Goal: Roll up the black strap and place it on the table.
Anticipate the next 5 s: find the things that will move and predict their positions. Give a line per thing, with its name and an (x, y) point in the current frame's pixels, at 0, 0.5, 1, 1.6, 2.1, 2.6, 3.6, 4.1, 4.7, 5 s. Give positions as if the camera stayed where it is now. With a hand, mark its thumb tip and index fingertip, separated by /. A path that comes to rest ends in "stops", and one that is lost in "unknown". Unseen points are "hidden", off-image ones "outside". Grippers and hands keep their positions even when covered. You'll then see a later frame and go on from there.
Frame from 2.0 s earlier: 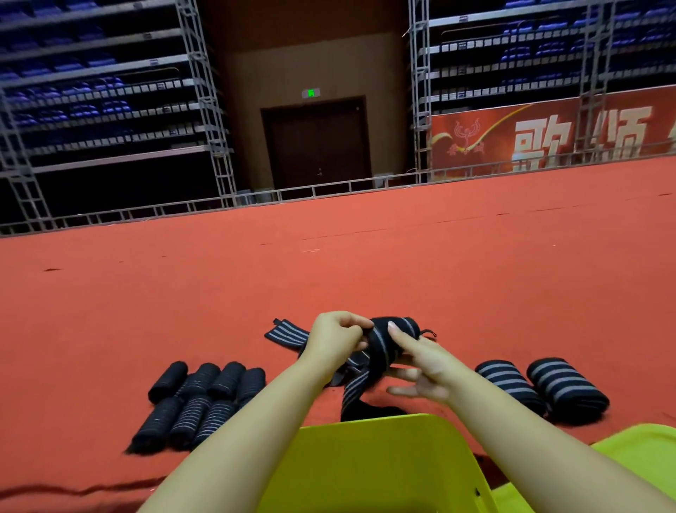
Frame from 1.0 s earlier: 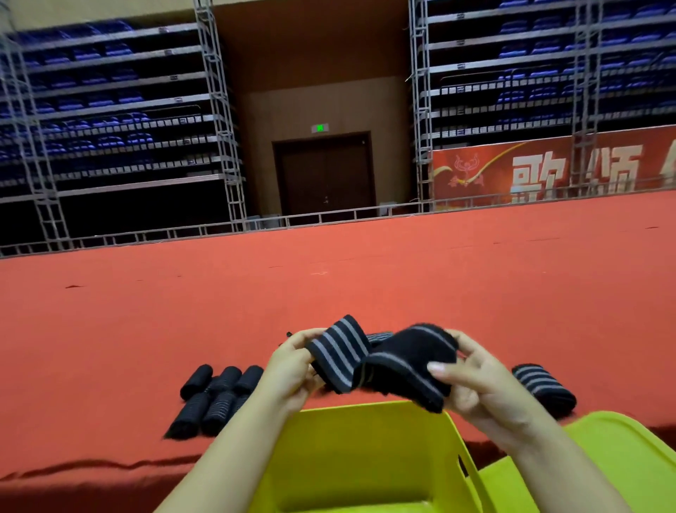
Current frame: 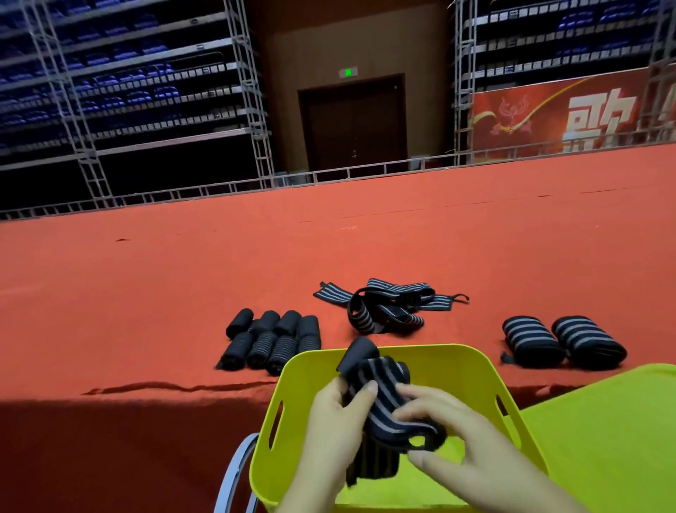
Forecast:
black wrist strap with grey stripes and reddish velcro tab: (384, 410) (398, 443) (432, 423) (401, 435) (395, 429) (370, 401) (347, 367) (347, 365) (348, 358) (365, 358)
black wrist strap with grey stripes: (382, 314) (382, 314) (382, 314) (382, 314) (382, 314) (382, 314) (383, 304) (395, 312) (393, 309) (397, 306)
black wrist strap with grey stripes: (340, 296) (340, 296) (340, 296) (340, 296) (340, 296) (340, 296) (340, 296) (358, 299) (410, 332) (417, 333)
left hand: (372, 385)/(379, 374) (388, 404)/(389, 394) (436, 393)/(433, 364) (387, 353)/(391, 357) (375, 340)/(370, 361) (353, 315)/(355, 320) (352, 322)/(353, 330) (352, 323)/(353, 330) (359, 313)/(362, 318) (388, 314)/(382, 311)
right hand: (408, 455)/(388, 416) (401, 379)/(398, 378) (420, 345)/(432, 356) (424, 354)/(437, 371) (394, 397)/(408, 406) (422, 362)/(429, 364) (411, 303)/(412, 298) (405, 289)/(407, 288) (386, 292)/(387, 286) (381, 291)/(383, 287)

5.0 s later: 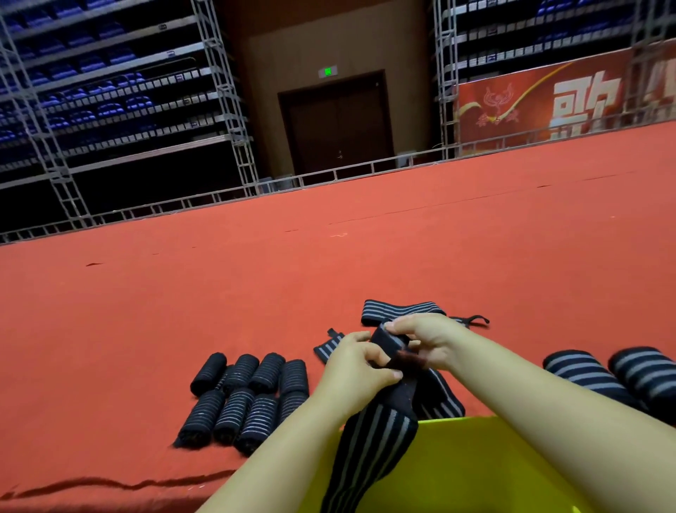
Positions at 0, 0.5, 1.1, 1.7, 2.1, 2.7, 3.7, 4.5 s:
black wrist strap with grey stripes and reddish velcro tab: (370, 444) (374, 435) (363, 425) (368, 445) (366, 466) outside outside outside
black wrist strap with grey stripes: (407, 354) (414, 355) (397, 337) (401, 353) (408, 377) (451, 457) outside hidden
black wrist strap with grey stripes: (438, 398) (438, 398) (459, 387) (467, 390) stops
left hand: (397, 371)/(388, 372) (389, 365)/(386, 372) (364, 346)/(367, 347) (368, 365)/(377, 362) (385, 397)/(387, 394) (416, 448)/(425, 451) outside outside
right hand: (384, 334)/(386, 329) (402, 331)/(412, 332) (451, 367)/(459, 353) (420, 324)/(423, 329) (408, 353)/(398, 340) (432, 358)/(414, 338) outside outside

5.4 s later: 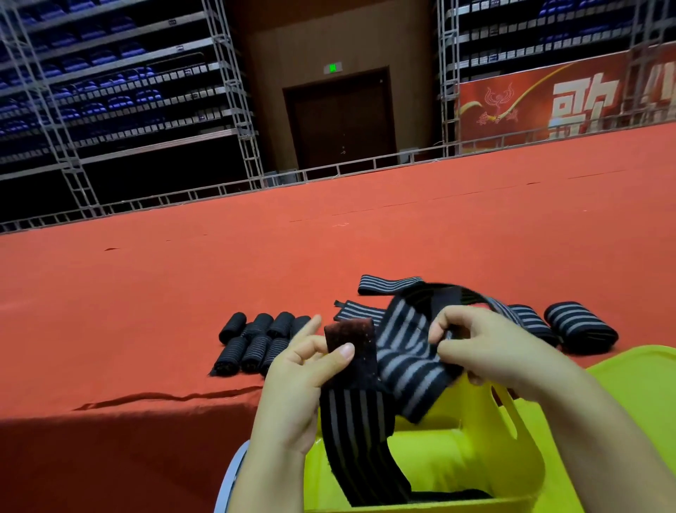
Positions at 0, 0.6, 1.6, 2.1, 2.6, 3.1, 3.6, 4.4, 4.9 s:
black wrist strap with grey stripes and reddish velcro tab: (359, 434) (351, 419) (365, 418) (334, 398) (361, 416) (380, 459) (381, 462) (377, 460) (371, 459)
black wrist strap with grey stripes: (417, 344) (428, 289) (445, 341) (456, 354) (414, 401) (423, 415) (421, 419) (421, 417) (413, 416)
left hand: (366, 356)/(343, 365) (337, 314)/(344, 321) (374, 344)/(366, 349) (331, 323)/(332, 335) (353, 309)/(352, 305) (374, 323)/(382, 320) (384, 339)/(391, 327) (384, 341)/(394, 346) (393, 339)/(384, 346)
right hand: (444, 352)/(429, 348) (446, 273)/(462, 269) (451, 299)/(467, 290) (458, 292)/(457, 251) (398, 330)/(398, 309) (398, 337)/(411, 330) (405, 333)/(407, 338) (400, 332)/(405, 341) (396, 332)/(402, 338)

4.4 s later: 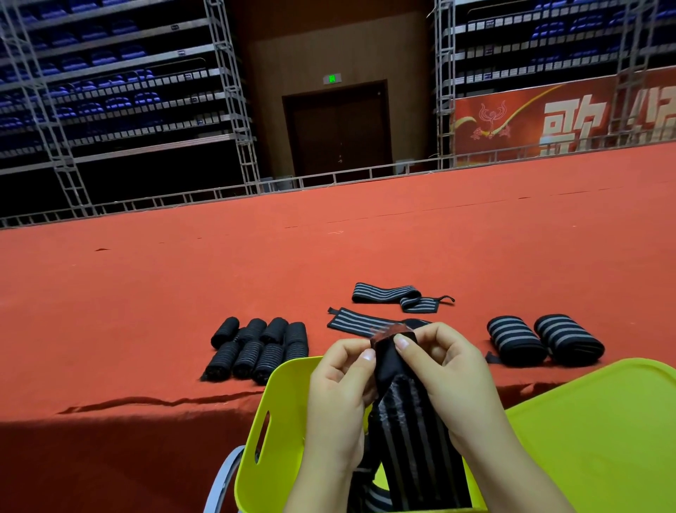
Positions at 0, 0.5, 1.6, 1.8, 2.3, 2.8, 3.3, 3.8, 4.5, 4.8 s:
black wrist strap with grey stripes and reddish velcro tab: (370, 465) (364, 465) (405, 379) (396, 357) (387, 329) (386, 303) (369, 303) (388, 318) (390, 295) (395, 291)
black wrist strap with grey stripes: (414, 423) (406, 422) (411, 373) (402, 352) (394, 329) (392, 302) (374, 303) (393, 318) (391, 295) (396, 291)
left hand: (380, 347)/(389, 352) (388, 345)/(379, 352) (387, 269)/(383, 269) (382, 228)/(383, 237) (346, 170)/(349, 186) (322, 120)/(325, 142) (344, 129)/(349, 149) (317, 170)/(330, 187) (377, 364)/(365, 347) (391, 369)/(373, 361)
right hand: (395, 339)/(400, 348) (391, 339)/(397, 345) (413, 288)/(442, 233) (391, 275)/(438, 203) (399, 332)/(374, 304) (414, 275)/(419, 255) (392, 290)/(397, 301) (404, 272)/(422, 276) (416, 212)/(423, 209) (424, 208)/(429, 205)

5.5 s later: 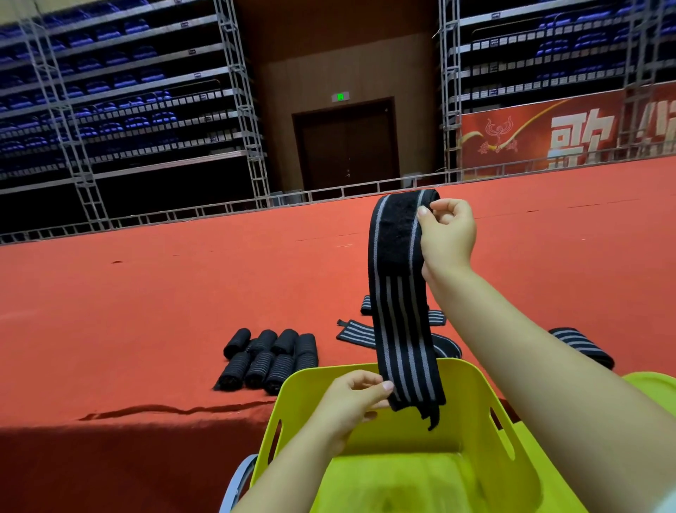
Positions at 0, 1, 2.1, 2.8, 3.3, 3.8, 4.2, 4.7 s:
black wrist strap with grey stripes and reddish velcro tab: (399, 291) (395, 282) (412, 416) (418, 416) (418, 416) (414, 421) (410, 414) (413, 402)
black wrist strap with grey stripes: (400, 291) (395, 282) (415, 416) (420, 410) (420, 416) (414, 421) (410, 414) (413, 402)
left hand: (390, 388)/(388, 387) (393, 399)/(389, 377) (417, 388)/(415, 374) (413, 375)/(418, 364) (410, 374)/(408, 353) (385, 363)/(403, 363) (406, 386)/(392, 348) (407, 385)/(390, 332)
right hand: (427, 207)/(434, 205) (423, 189)/(434, 186) (413, 315)/(413, 307) (423, 327)/(419, 325) (429, 376)/(422, 352) (433, 367)/(424, 362) (434, 353)/(419, 356) (419, 385)/(416, 345)

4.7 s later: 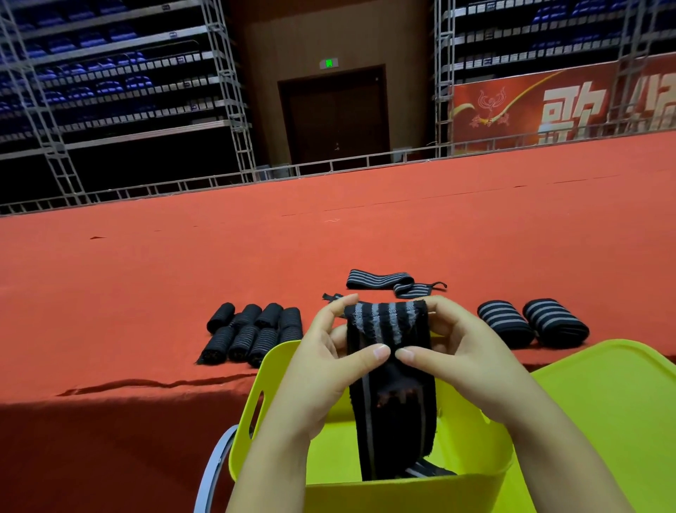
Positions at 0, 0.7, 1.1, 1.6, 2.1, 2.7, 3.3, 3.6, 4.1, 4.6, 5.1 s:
black wrist strap with grey stripes and reddish velcro tab: (391, 370) (398, 370) (389, 367) (389, 369) (393, 368) (404, 347) (399, 360) (391, 345) (394, 344) (401, 362) (404, 347)
black wrist strap with grey stripes: (391, 370) (398, 370) (389, 367) (389, 369) (393, 368) (404, 347) (399, 360) (391, 345) (394, 344) (401, 362) (404, 347)
left hand: (385, 353)/(369, 302) (388, 336)/(393, 326) (379, 340)/(380, 319) (380, 360)/(366, 298) (380, 355)/(371, 312) (391, 354)/(389, 350) (390, 348)/(379, 321) (384, 347)/(363, 290) (385, 339)/(361, 281) (393, 360)/(371, 292) (393, 374)/(403, 350)
right hand: (397, 353)/(395, 314) (416, 335)/(406, 315) (418, 326)/(400, 306) (408, 351)/(401, 301) (401, 361)/(397, 316) (417, 336)/(421, 301) (417, 360)/(414, 334) (411, 332)/(406, 297) (418, 340)/(401, 302) (411, 362)/(406, 315) (418, 355)/(419, 309)

